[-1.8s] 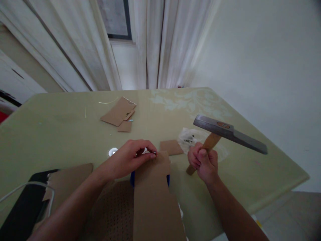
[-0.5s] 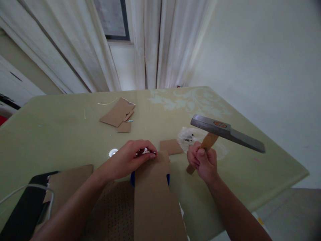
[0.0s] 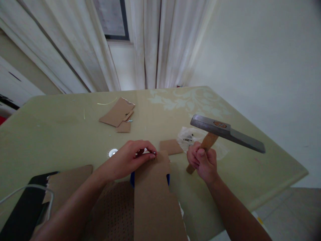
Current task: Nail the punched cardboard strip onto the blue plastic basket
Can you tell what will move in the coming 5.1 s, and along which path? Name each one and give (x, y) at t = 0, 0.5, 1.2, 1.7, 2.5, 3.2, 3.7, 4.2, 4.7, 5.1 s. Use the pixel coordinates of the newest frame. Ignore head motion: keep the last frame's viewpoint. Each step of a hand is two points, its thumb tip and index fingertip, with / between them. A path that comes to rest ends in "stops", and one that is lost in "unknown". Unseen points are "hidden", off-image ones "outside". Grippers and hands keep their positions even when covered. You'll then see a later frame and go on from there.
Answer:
wooden-handled hammer: (210, 139) (210, 139) (210, 139) (193, 140) (183, 151) (180, 157) (185, 151) (189, 151) (180, 158) (178, 161)
left hand: (154, 154)/(156, 157) (154, 154)/(155, 157) (154, 154)/(155, 157) (153, 154)/(156, 158) (155, 154)/(157, 159) (155, 155)/(158, 160) (156, 156)/(157, 161) (158, 163)/(158, 158) (159, 167)/(160, 156) (159, 167)/(159, 156)
right hand: (199, 150)/(197, 160) (199, 150)/(197, 160) (199, 150)/(198, 160) (192, 151)/(192, 163) (185, 163)/(203, 175) (186, 165)/(205, 177) (188, 162)/(206, 173) (190, 162)/(206, 175) (184, 168)/(200, 178) (182, 171)/(197, 183)

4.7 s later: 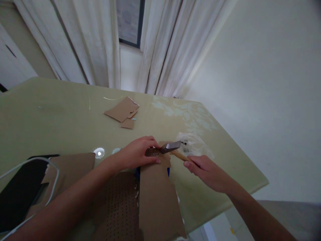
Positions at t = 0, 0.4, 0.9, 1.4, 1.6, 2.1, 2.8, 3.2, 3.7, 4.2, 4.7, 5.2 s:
wooden-handled hammer: (180, 155) (178, 157) (180, 155) (178, 155) (178, 155) (186, 150) (225, 152) (217, 149) stops
small metal nail: hidden hidden hidden hidden hidden hidden hidden (147, 130) (161, 150) stops
left hand: (161, 161)/(161, 152) (161, 161)/(161, 153) (160, 161)/(161, 150) (161, 163)/(165, 149) (160, 162)/(164, 149) (155, 147)/(157, 137) (116, 150)/(117, 153) (146, 134)/(147, 131) (160, 149)/(160, 152) stops
right hand: (183, 162)/(194, 173) (183, 164)/(192, 177) (182, 161)/(189, 175) (181, 161)/(189, 175) (180, 161)/(188, 175) (190, 158)/(193, 171) (204, 146)/(201, 160) (199, 145)/(198, 159) stops

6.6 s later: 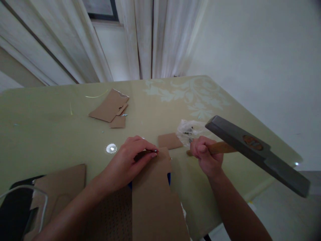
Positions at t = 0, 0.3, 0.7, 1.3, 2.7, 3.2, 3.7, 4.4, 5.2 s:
wooden-handled hammer: (226, 147) (226, 147) (226, 147) (226, 146) (190, 144) (188, 150) (190, 149) (187, 152) (185, 154)
left hand: (154, 152)/(157, 154) (154, 152)/(157, 153) (154, 152)/(157, 153) (154, 152)/(157, 154) (156, 152)/(158, 154) (156, 152)/(160, 153) (157, 152)/(160, 154) (159, 153)/(159, 156) (165, 164)/(162, 148)
right hand: (200, 145)/(201, 157) (200, 145)/(201, 157) (199, 145)/(201, 157) (199, 145)/(201, 157) (187, 155)/(194, 163) (193, 163)/(214, 172) (191, 162)/(212, 171) (189, 164)/(211, 173) (188, 166)/(205, 174)

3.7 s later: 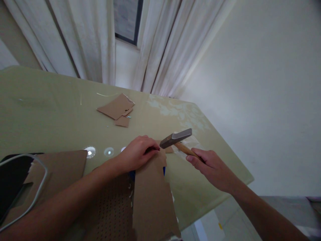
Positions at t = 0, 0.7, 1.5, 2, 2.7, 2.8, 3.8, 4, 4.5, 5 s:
wooden-handled hammer: (184, 148) (181, 151) (179, 153) (173, 156) (169, 154) (169, 154) (164, 152) (163, 153) (171, 154) (174, 156)
left hand: (156, 150)/(158, 152) (157, 152)/(157, 154) (160, 162)/(159, 149) (160, 162)/(158, 152) (161, 162)/(155, 152) (160, 163)/(156, 150) (153, 170)/(155, 154) (154, 170)/(153, 153) (155, 169)/(152, 154) (155, 169)/(151, 156)
right hand: (185, 155)/(196, 167) (183, 157)/(196, 168) (181, 159)/(191, 170) (177, 160)/(186, 171) (171, 158)/(180, 170) (171, 158)/(180, 170) (166, 156)/(174, 168) (166, 157)/(175, 169) (175, 157)/(184, 170) (179, 160)/(186, 172)

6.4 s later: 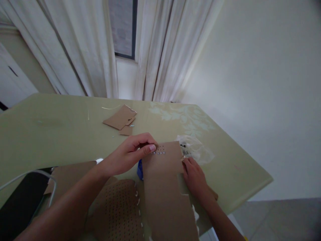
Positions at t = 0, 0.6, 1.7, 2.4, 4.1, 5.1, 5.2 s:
long punched cardboard strip: (166, 189) (168, 172) (162, 153) (164, 153) (172, 159) (170, 154) (168, 156)
left hand: (158, 146)/(153, 154) (149, 137)/(144, 145) (133, 128)/(134, 127) (132, 125)/(134, 123) unknown
right hand: (183, 164)/(178, 163) (183, 144)/(171, 137) (160, 123)/(155, 123) (158, 124)/(156, 126) (165, 127)/(161, 127) (160, 128)/(158, 128) (158, 130)/(156, 130)

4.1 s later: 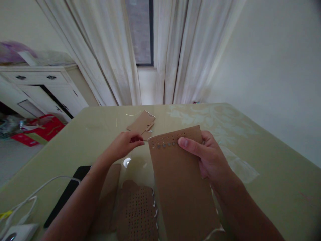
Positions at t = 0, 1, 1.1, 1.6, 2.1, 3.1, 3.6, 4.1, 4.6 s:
long punched cardboard strip: (184, 183) (182, 175) (181, 176) (182, 177) (183, 173) (179, 185) (178, 180) (176, 173) (182, 180)
small metal nail: hidden hidden (158, 140) (131, 138) hidden hidden hidden hidden hidden
right hand: (178, 139)/(174, 138) (172, 139)/(172, 138) (170, 141)/(169, 141) (174, 139)/(173, 137) (176, 136)/(175, 134) (174, 144)/(171, 143) (169, 143)/(168, 144) (167, 141)/(167, 143) (173, 141)/(173, 141)

